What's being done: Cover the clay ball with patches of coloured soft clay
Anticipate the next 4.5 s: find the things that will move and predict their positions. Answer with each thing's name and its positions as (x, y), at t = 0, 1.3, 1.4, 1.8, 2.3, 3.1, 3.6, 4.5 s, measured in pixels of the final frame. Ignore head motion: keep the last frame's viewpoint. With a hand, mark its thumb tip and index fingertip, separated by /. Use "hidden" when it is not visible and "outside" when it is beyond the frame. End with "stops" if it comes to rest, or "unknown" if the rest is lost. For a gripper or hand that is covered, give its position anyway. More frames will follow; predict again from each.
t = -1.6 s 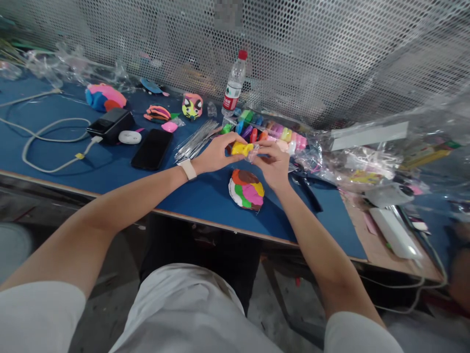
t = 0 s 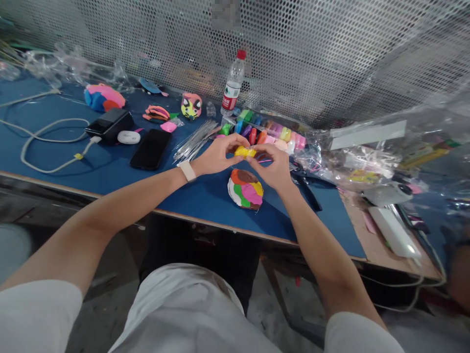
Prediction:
small bag of yellow clay: (244, 152) (229, 139) (227, 143) (226, 146) (240, 147) (242, 153) (238, 146) (241, 152)
piece of yellow clay: hidden (267, 147) (263, 154) (260, 153) (267, 155) (263, 160) (274, 153) (266, 158)
left hand: (248, 160)/(248, 148) (223, 145)/(231, 135) (220, 146)/(229, 139) (221, 147)/(228, 145) (235, 150)/(241, 145) (240, 158)/(246, 150) (238, 150)/(238, 143) (240, 157)/(241, 148)
right hand: (246, 157)/(248, 151) (265, 143)/(264, 145) (262, 148)/(263, 153) (249, 149)/(249, 149) (249, 150)/(251, 150) (242, 157)/(246, 155) (261, 142)/(262, 148) (244, 154)/(251, 155)

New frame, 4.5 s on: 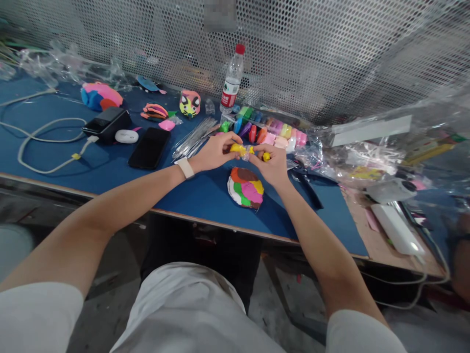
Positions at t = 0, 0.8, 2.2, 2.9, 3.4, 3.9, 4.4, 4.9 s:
small bag of yellow clay: (240, 150) (231, 140) (236, 147) (245, 146) (241, 158) (243, 160) (241, 163) (242, 156)
left hand: (239, 155)/(241, 146) (227, 145)/(230, 140) (234, 151)/(236, 148) (246, 154)/(238, 146) (247, 153)/(242, 156) (245, 151)/(243, 154) (245, 154)/(241, 157) (246, 146)/(233, 149)
right hand: (244, 152)/(251, 153) (258, 146)/(267, 151) (245, 148)/(248, 154) (253, 148)/(254, 154) (247, 149)/(252, 153) (248, 148)/(249, 154) (246, 153)/(247, 158) (250, 146)/(250, 153)

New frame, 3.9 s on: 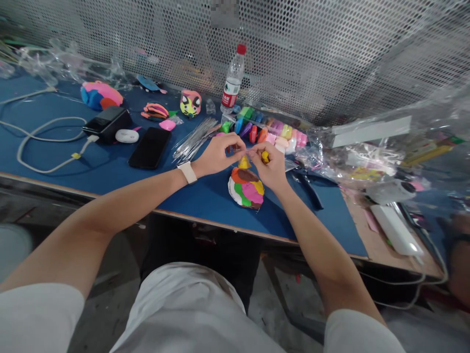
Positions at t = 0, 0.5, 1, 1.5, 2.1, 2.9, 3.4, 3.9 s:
multicoloured clay ball: (246, 187) (246, 187) (246, 187) (246, 187) (249, 184) (245, 183) (242, 183) (249, 163)
small bag of yellow clay: (244, 161) (242, 163) (243, 156) (224, 145) (222, 140) stops
piece of yellow clay: (265, 156) (265, 157) (269, 154) (266, 157) (264, 160) (281, 153) (270, 151) hidden
left hand: (246, 152)/(244, 154) (246, 154)/(242, 158) (247, 147)/(234, 150) (222, 148)/(226, 150) (245, 176)/(221, 170) unknown

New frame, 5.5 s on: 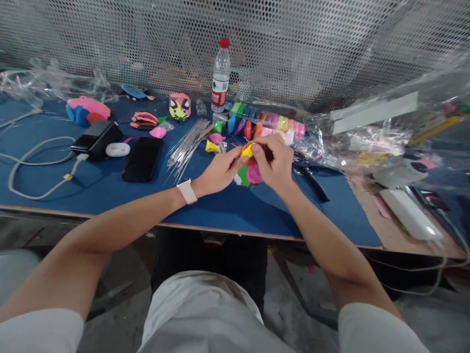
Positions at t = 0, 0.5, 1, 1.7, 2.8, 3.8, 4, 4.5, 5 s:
left hand: (252, 157)/(239, 165) (247, 144)/(229, 162) (254, 149)/(231, 164) (254, 147)/(231, 165) (256, 152)/(231, 165) (251, 146)/(232, 162) (254, 149)/(229, 162) (249, 153)/(235, 160) (249, 156)/(236, 160)
right hand: (252, 146)/(248, 147) (246, 140)/(243, 149) (245, 140)/(244, 149) (248, 142)/(243, 149) (247, 144)/(245, 150) (240, 156)/(244, 147) (235, 161)/(241, 148) (242, 157)/(242, 145) (234, 163)/(242, 145)

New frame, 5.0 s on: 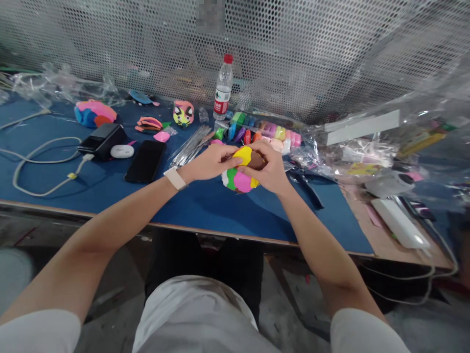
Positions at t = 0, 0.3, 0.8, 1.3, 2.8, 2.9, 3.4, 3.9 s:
multicoloured clay ball: (242, 169) (242, 169) (242, 169) (243, 168) (240, 183) (237, 186) stops
piece of yellow clay: (243, 155) (244, 156) (245, 156) (245, 153) (239, 167) stops
left hand: (248, 162)/(236, 165) (241, 162)/(238, 166) (243, 156)/(242, 163) (245, 157)/(242, 161) (250, 163)/(238, 172) (250, 167)/(234, 176) (250, 179)/(231, 178) unknown
right hand: (234, 169)/(242, 152) (235, 170)/(240, 152) (237, 167)/(239, 154) (235, 167)/(243, 153) (237, 157)/(240, 167) (235, 159)/(241, 170) (233, 162)/(238, 169) (235, 157)/(240, 168)

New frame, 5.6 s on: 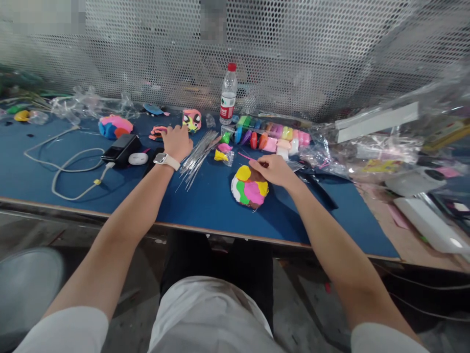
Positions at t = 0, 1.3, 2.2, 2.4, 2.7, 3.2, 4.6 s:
small bag of pink clay: (181, 145) (238, 160) (239, 157) (235, 156) (236, 159) (232, 157) (236, 151)
left hand: (189, 140)/(188, 132) (237, 142)/(241, 155) (241, 142)/(232, 160) (235, 138)/(229, 156) (235, 139)/(235, 154) (232, 138)/(232, 148) (237, 149)/(233, 149)
right hand: (247, 160)/(261, 174) (245, 158)/(250, 162) (246, 163)/(243, 158) (239, 172)/(236, 161) (235, 178)/(232, 166) (236, 174)/(232, 158) (241, 166)/(232, 157)

